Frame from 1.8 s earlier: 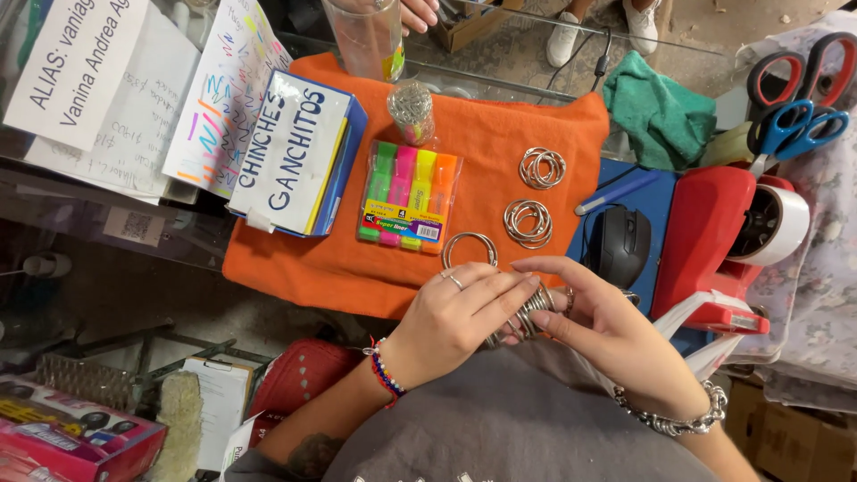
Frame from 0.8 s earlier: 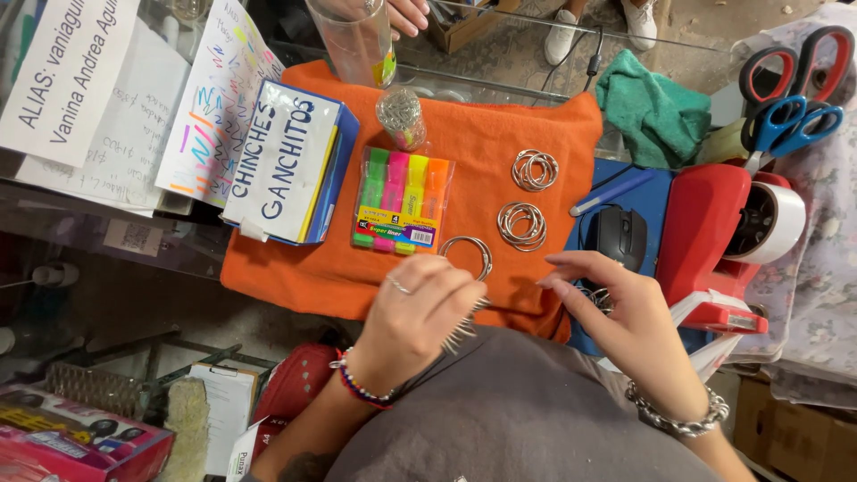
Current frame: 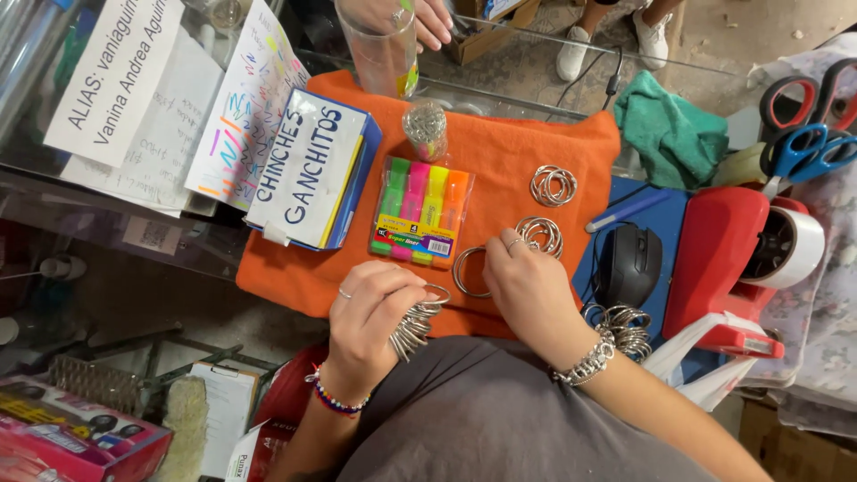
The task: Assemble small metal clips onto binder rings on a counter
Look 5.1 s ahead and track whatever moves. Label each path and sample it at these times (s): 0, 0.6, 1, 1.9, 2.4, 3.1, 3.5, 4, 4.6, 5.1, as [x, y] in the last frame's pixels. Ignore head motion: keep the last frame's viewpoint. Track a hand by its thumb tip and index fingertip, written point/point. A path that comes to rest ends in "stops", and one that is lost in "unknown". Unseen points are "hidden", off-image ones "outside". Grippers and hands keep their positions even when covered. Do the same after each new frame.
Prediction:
large bunch of metal binder rings: [414, 325] [449, 331] [477, 371] [477, 361] [498, 340] [513, 313] [508, 329] [548, 333] [565, 303] [542, 317]
single large binder ring: [474, 270] [474, 270] [474, 270] [474, 270] [474, 270] [474, 270] [474, 270] [484, 271] [494, 271] [496, 277]
left hand: [438, 288]/[430, 295] [461, 303]/[467, 305] [513, 368]/[499, 351] [512, 343]/[491, 334] [530, 317]/[510, 316] [473, 307]/[493, 297] [486, 320]/[508, 313] [503, 314]/[535, 275] [474, 287]/[480, 289] [487, 285]/[480, 276]
right hand: [495, 257]/[501, 261] [514, 307]/[513, 294] [536, 310]/[553, 345] [588, 297]/[578, 335] [535, 357]/[581, 372] [499, 359]/[543, 363] [552, 365]/[574, 371] [627, 332]/[636, 361] [641, 302]/[647, 349] [589, 326]/[626, 358]

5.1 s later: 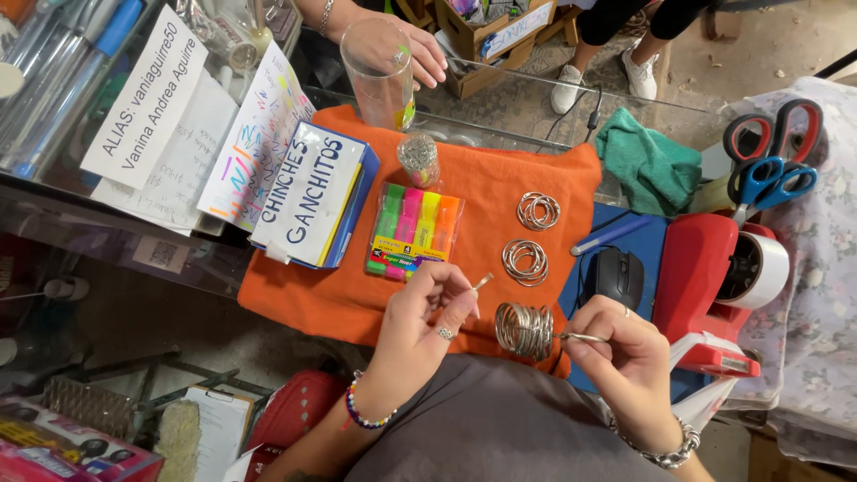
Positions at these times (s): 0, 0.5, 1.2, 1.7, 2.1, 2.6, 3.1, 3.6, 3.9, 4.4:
large bunch of metal binder rings: [525, 329] [530, 350] [515, 350] [529, 370] [528, 365] [564, 354] [571, 320] [552, 330] [548, 346] [556, 333]
single large binder ring: [475, 285] [526, 327] [518, 323] [532, 322] [526, 318] [538, 323] [528, 349] hidden hidden hidden
left hand: [472, 298]/[467, 291] [529, 335]/[538, 321] [525, 306]/[524, 321] [553, 332]/[490, 339] [559, 326]/[481, 333] [501, 326]/[497, 360] [529, 363]/[524, 385] [536, 334]/[529, 358] [538, 322]/[529, 356] [541, 330]/[534, 356]
right hand: [569, 338]/[604, 368] [548, 335]/[581, 361] [527, 340]/[583, 352] [540, 324]/[584, 355] [556, 319]/[595, 355] [584, 298]/[613, 348] [596, 259]/[624, 323] [564, 286]/[586, 335] [553, 319]/[584, 345] [573, 284]/[585, 318]

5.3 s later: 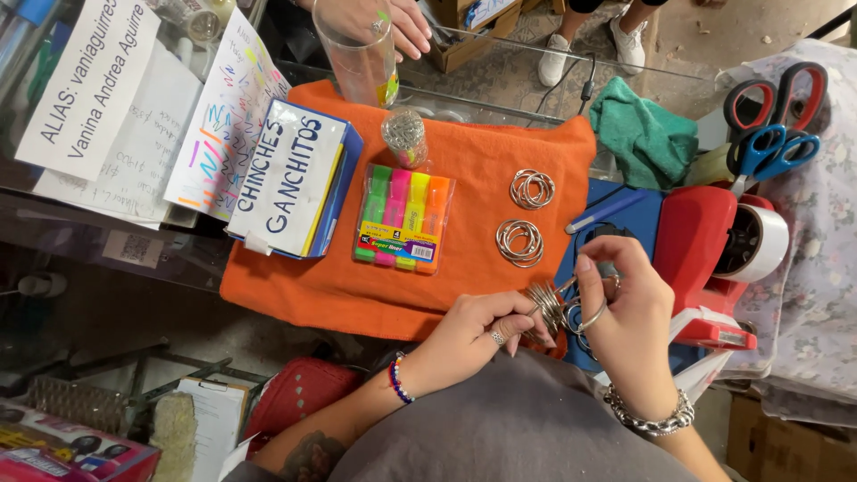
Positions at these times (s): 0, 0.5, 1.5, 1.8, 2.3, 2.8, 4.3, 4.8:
large bunch of metal binder rings: [549, 308] [523, 302] [502, 296] [463, 274] [459, 276] [460, 277] [434, 278] [464, 279]
small pile of metal rings: [520, 242] [520, 242] [520, 242] [520, 242] [519, 252] [521, 254] [541, 281] [545, 267]
left hand: [535, 314]/[547, 327] [511, 320]/[526, 325] [473, 290]/[474, 328] [437, 282]/[423, 317] [438, 283]/[429, 317] [441, 284]/[435, 317] [380, 236]/[361, 274] [429, 258]/[417, 300]
right hand: [589, 255]/[587, 251] [554, 293]/[544, 285] [523, 280]/[519, 260] [543, 262]/[541, 257] [566, 276]/[535, 270] [547, 279]/[539, 271] [530, 294]/[533, 292] [543, 282]/[537, 282]

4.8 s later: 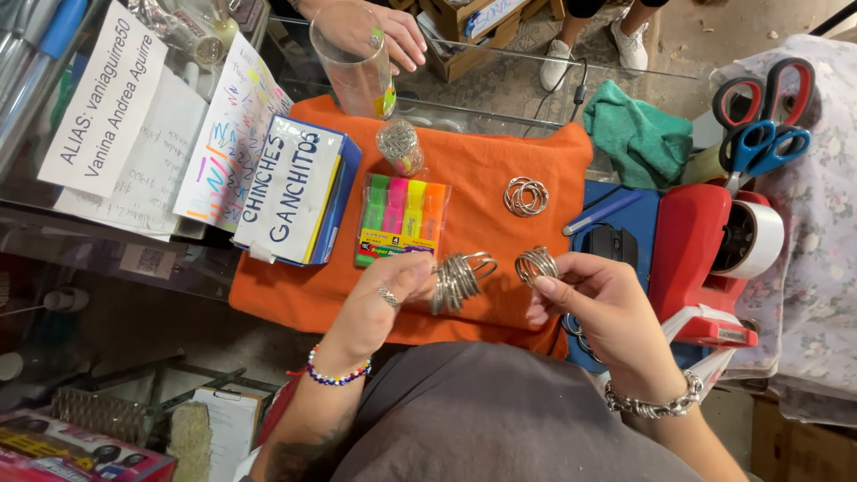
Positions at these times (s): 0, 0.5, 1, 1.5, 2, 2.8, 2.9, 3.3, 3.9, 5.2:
large bunch of metal binder rings: [457, 280] [451, 244] [488, 267] [487, 272] [486, 271] [500, 276] [508, 275] [506, 289] [504, 322] [475, 291]
small pile of metal rings: [537, 266] [545, 274] [524, 267] [515, 295] [503, 297] [511, 308] [509, 307] hidden hidden hidden
small pile of metal rings: [526, 197] [526, 197] [526, 197] [526, 197] [526, 197] [526, 197] [526, 197] [526, 197] [526, 197] [521, 241]
left hand: [423, 260]/[413, 302] [464, 272]/[471, 295] [500, 298]/[502, 316] [506, 305]/[509, 310] [484, 306]/[505, 306] [509, 310]/[504, 311] [498, 305]/[509, 305] [473, 277]/[480, 248] [498, 299]/[462, 327] [468, 283]/[434, 319]
right hand: [535, 281]/[531, 282] [544, 286]/[541, 295] [514, 281]/[519, 292] [521, 311]/[525, 308] [506, 340]/[513, 308] [515, 296]/[520, 305] [518, 292]/[523, 303] [526, 311]/[532, 317] [523, 299]/[522, 302] [516, 250]/[530, 260]

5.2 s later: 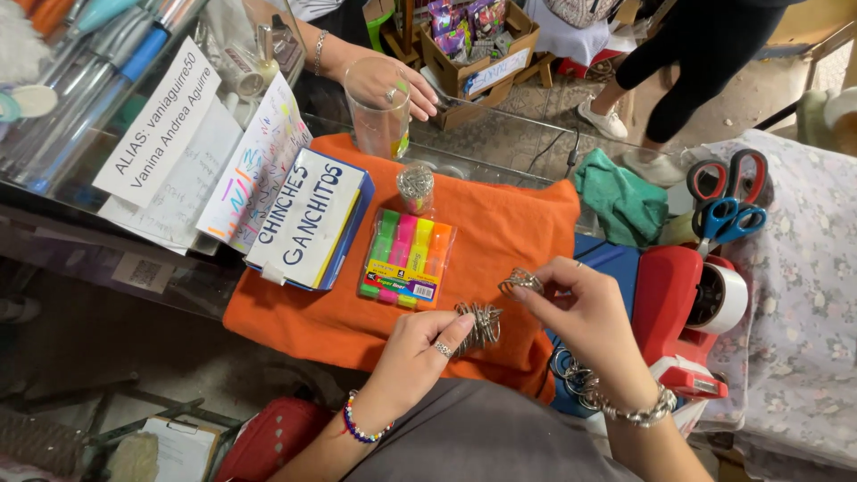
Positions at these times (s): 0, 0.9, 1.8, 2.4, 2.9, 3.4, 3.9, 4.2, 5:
large bunch of metal binder rings: [478, 325] [486, 320] [500, 362] [497, 370] [500, 378] [506, 377] [516, 358] [521, 300] [519, 151]
left hand: [472, 317]/[437, 350] [476, 319]/[454, 353] [498, 392]/[479, 412] [501, 403]/[481, 422] [500, 424]/[474, 440] [505, 422]/[483, 437] [517, 380]/[497, 399] [518, 291]/[496, 325] [521, 113]/[523, 117]
right hand: [517, 290]/[530, 300] [520, 329]/[517, 305] [532, 383]/[532, 396] [524, 404]/[514, 407] [528, 399]/[524, 411] [527, 403]/[522, 408] [545, 377]/[526, 360] [687, 369]/[673, 363] [596, 391]/[585, 388]

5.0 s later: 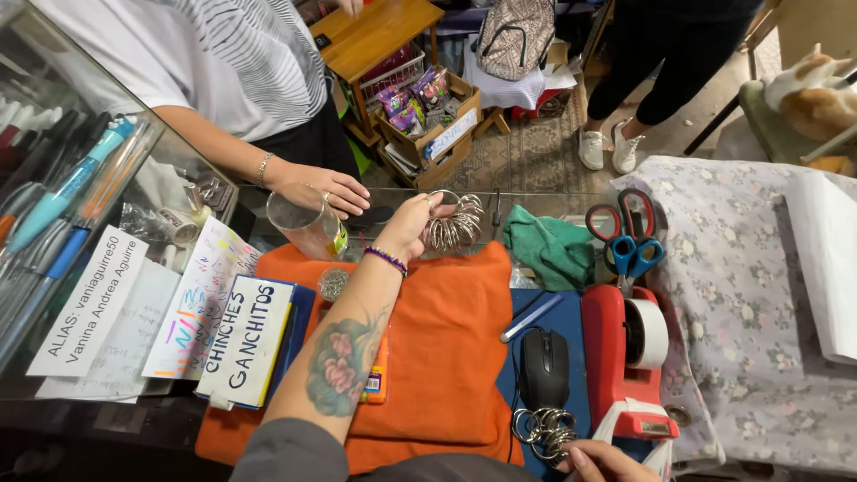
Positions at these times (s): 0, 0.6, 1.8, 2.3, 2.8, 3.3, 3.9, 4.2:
smaller bunch of metal binder rings: [545, 431] [545, 431] [531, 452] [461, 443] [457, 434] [446, 441] stops
left hand: [441, 194]/[448, 195] [437, 201]/[440, 209] [463, 414]/[466, 405] [455, 432]/[455, 432] [451, 445]/[450, 455] [425, 433]/[441, 455] [462, 462]/[424, 470] [468, 460]/[439, 455]
right hand: [573, 449]/[564, 447] [586, 457]/[581, 449] [576, 452]/[557, 450] [465, 430]/[469, 427] [458, 448]/[461, 447] [452, 443]/[452, 445] [454, 431]/[465, 458] [454, 425]/[468, 443]

